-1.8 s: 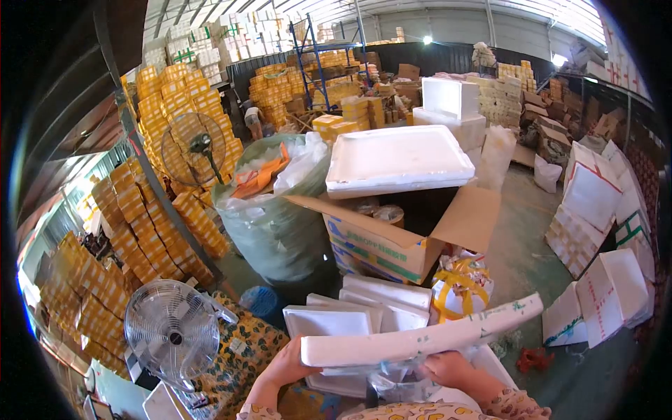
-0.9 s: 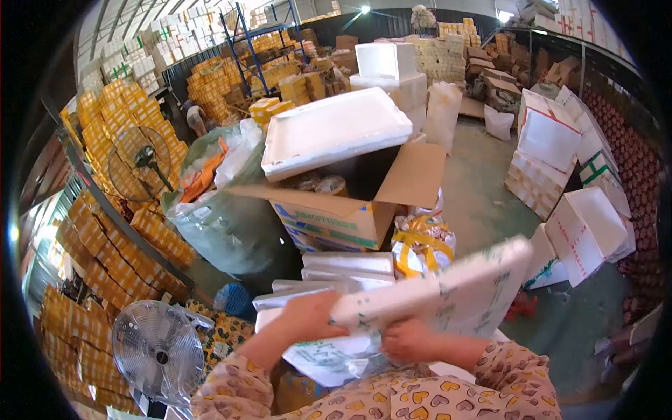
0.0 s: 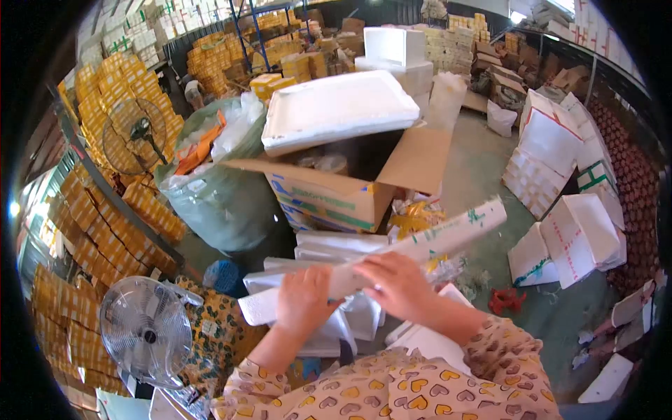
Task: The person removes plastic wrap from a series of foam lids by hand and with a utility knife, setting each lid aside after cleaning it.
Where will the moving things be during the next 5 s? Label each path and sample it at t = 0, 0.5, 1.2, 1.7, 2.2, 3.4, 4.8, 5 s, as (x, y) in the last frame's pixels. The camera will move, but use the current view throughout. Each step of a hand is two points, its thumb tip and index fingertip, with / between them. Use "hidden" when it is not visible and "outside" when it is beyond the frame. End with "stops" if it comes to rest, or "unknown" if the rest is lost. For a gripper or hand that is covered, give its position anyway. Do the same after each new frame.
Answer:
white foam lid with green-printed tape: (383, 262) (379, 276) (379, 273) (394, 276) (393, 241) (367, 243) (344, 265) (344, 278)
clear plastic wrap with green print: (412, 288) (432, 283) (430, 276) (367, 326) (399, 308) (380, 283) (371, 300) (367, 325)
left hand: (339, 298)/(326, 270) (343, 312)/(330, 283) (349, 311)/(334, 282) (351, 309)/(336, 283) (309, 295)/(291, 265) (321, 300)/(300, 271) (290, 313)/(277, 286) (303, 325)/(294, 296)
right hand: (368, 289)/(362, 268) (355, 298)/(348, 290) (357, 298)/(356, 291) (360, 309)/(358, 305) (425, 291)/(425, 289) (407, 241)/(411, 235) (436, 260)/(438, 233) (380, 296)/(372, 280)

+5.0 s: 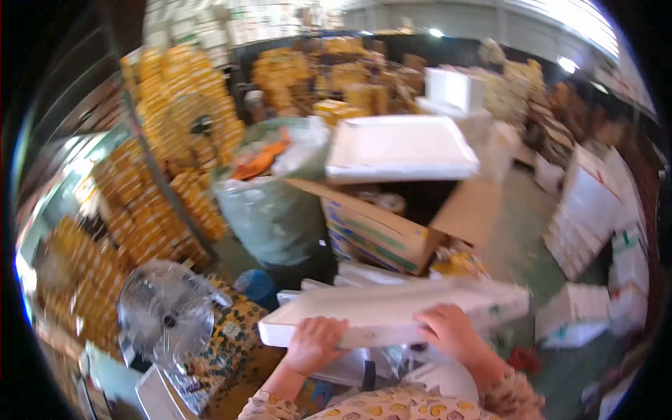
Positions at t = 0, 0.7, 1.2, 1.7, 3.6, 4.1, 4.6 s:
white foam lid with green-printed tape: (394, 313) (388, 340) (402, 337) (421, 345) hidden hidden (467, 314)
clear plastic wrap with green print: (404, 359) (376, 371) (383, 366) (413, 365) hidden hidden hidden
left hand: (345, 349)/(345, 321) (345, 361)/(347, 329) (357, 360)/(356, 330) (368, 357)/(370, 328) unknown
right hand: (423, 334)/(419, 319) (432, 345)/(429, 337) (436, 333)/(435, 328) (423, 351)/(421, 343) unknown

